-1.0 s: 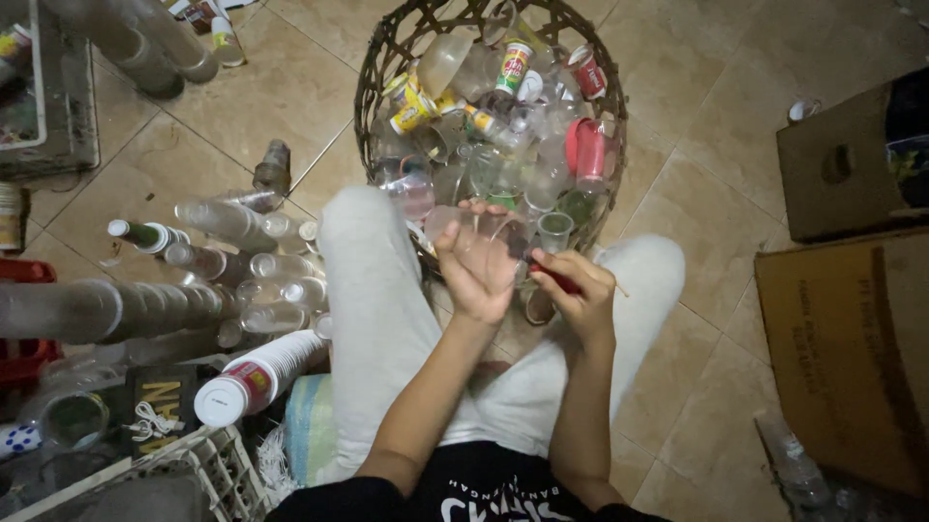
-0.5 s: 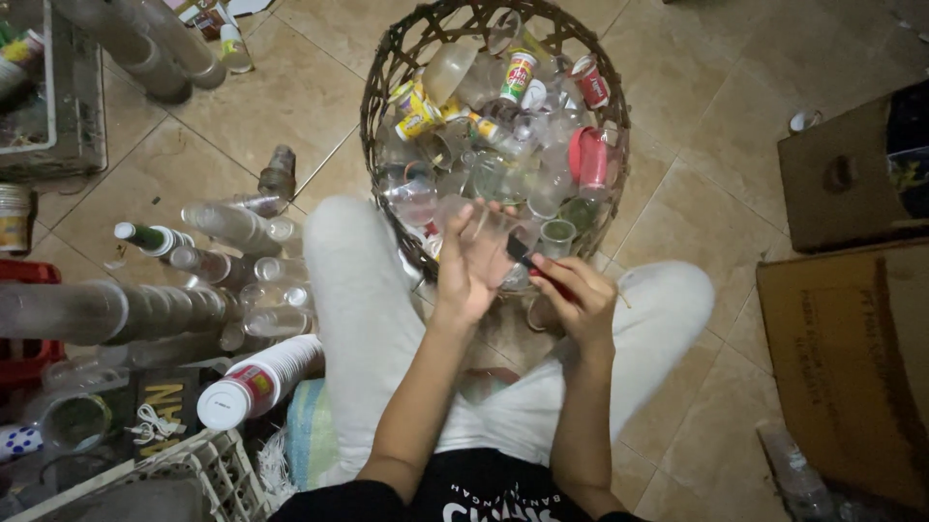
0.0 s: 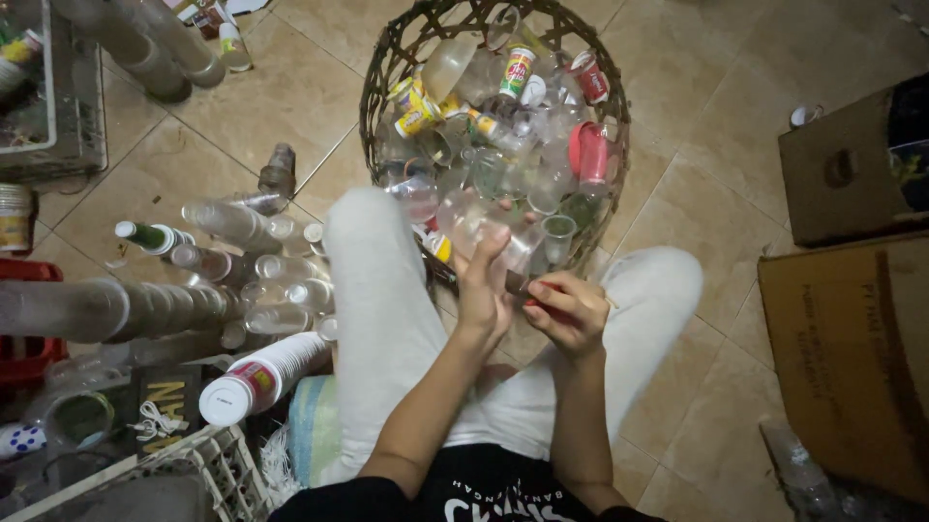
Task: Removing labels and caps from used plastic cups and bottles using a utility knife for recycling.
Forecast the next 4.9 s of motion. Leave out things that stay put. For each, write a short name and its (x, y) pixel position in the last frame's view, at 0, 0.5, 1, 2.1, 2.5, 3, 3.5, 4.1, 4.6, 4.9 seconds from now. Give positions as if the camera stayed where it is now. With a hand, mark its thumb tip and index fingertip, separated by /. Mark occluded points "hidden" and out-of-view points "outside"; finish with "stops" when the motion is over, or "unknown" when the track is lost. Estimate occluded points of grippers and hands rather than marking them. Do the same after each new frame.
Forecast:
clear plastic cup: (486, 235) (453, 253) (452, 258) (463, 270) (459, 264) (475, 267) (472, 274) (459, 250) (463, 257) (475, 266)
red utility knife: (534, 293) (530, 297) (532, 298) (547, 308) (551, 306) (557, 303) (562, 304) (537, 291) (550, 306) (566, 302)
left hand: (509, 217)/(470, 206) (456, 237)/(399, 212) (451, 245)/(395, 221) (477, 260)/(414, 228) (472, 257)/(408, 223) (491, 262)/(429, 220) (506, 305)/(426, 227) (466, 230)/(405, 213) (476, 244)/(419, 212) (497, 256)/(429, 222)
right hand: (524, 305)/(528, 288) (515, 311)/(516, 294) (518, 314)/(518, 297) (527, 310)/(530, 291) (531, 311)/(534, 292) (540, 303)/(542, 285) (546, 307)/(548, 289) (519, 307)/(522, 291) (533, 308)/(537, 290) (549, 306)/(551, 287)

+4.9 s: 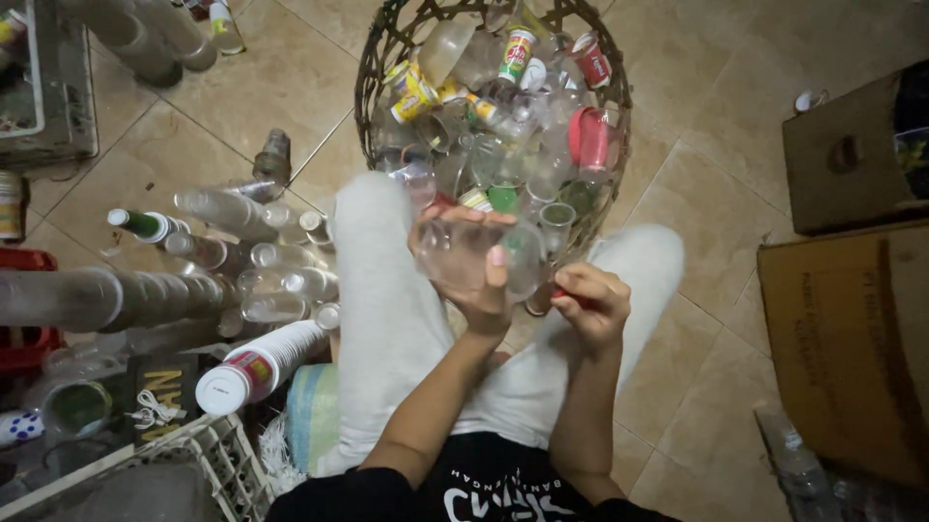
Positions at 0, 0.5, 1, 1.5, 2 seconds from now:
clear plastic cup: (478, 258) (475, 259) (485, 262) (484, 233) (466, 238)
red utility knife: (569, 294) (564, 301) (565, 294) (565, 292) (539, 280)
left hand: (500, 247)/(431, 213) (502, 250)/(431, 213) (515, 263)/(444, 221) (474, 264)/(438, 213) (480, 223)/(424, 206)
right hand: (552, 298)/(554, 279) (545, 305)/(548, 288) (550, 298)/(554, 278) (547, 295)/(555, 276) (522, 288)/(528, 270)

